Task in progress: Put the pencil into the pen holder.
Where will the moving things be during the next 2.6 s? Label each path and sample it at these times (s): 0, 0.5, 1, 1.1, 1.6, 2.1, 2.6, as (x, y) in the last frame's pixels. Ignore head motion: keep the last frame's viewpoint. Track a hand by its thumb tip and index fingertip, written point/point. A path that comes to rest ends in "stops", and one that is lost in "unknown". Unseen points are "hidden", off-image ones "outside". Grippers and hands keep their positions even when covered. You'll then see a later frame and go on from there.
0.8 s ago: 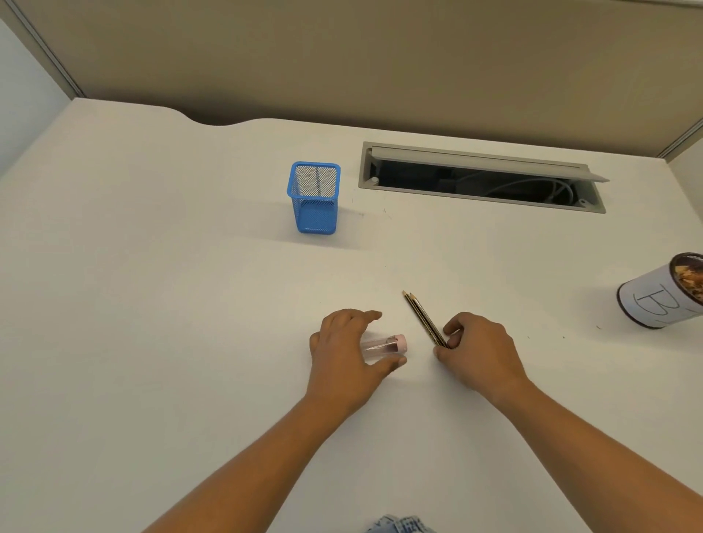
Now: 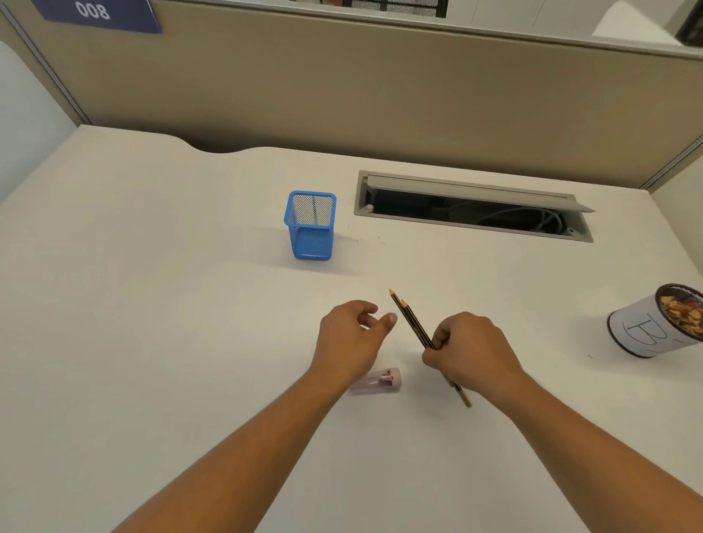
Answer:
black and yellow striped pencil: (426, 344) (389, 309) (364, 157) (356, 147) (334, 170) (324, 212) (318, 213)
black and yellow striped pencil: (431, 346) (384, 306) (293, 171) (296, 182) hidden hidden hidden
left hand: (391, 309)/(375, 305) (350, 255)/(353, 255) (291, 141)/(290, 138) (298, 143)/(297, 137) (305, 187)/(302, 181) (314, 171)/(313, 166) (315, 164)/(315, 154)
right hand: (431, 358)/(440, 359) (389, 317)/(393, 318) (364, 165)/(380, 63) (355, 154)/(372, 46) (331, 172)/(335, 119) (322, 184)/(323, 186) (323, 170)/(329, 172)

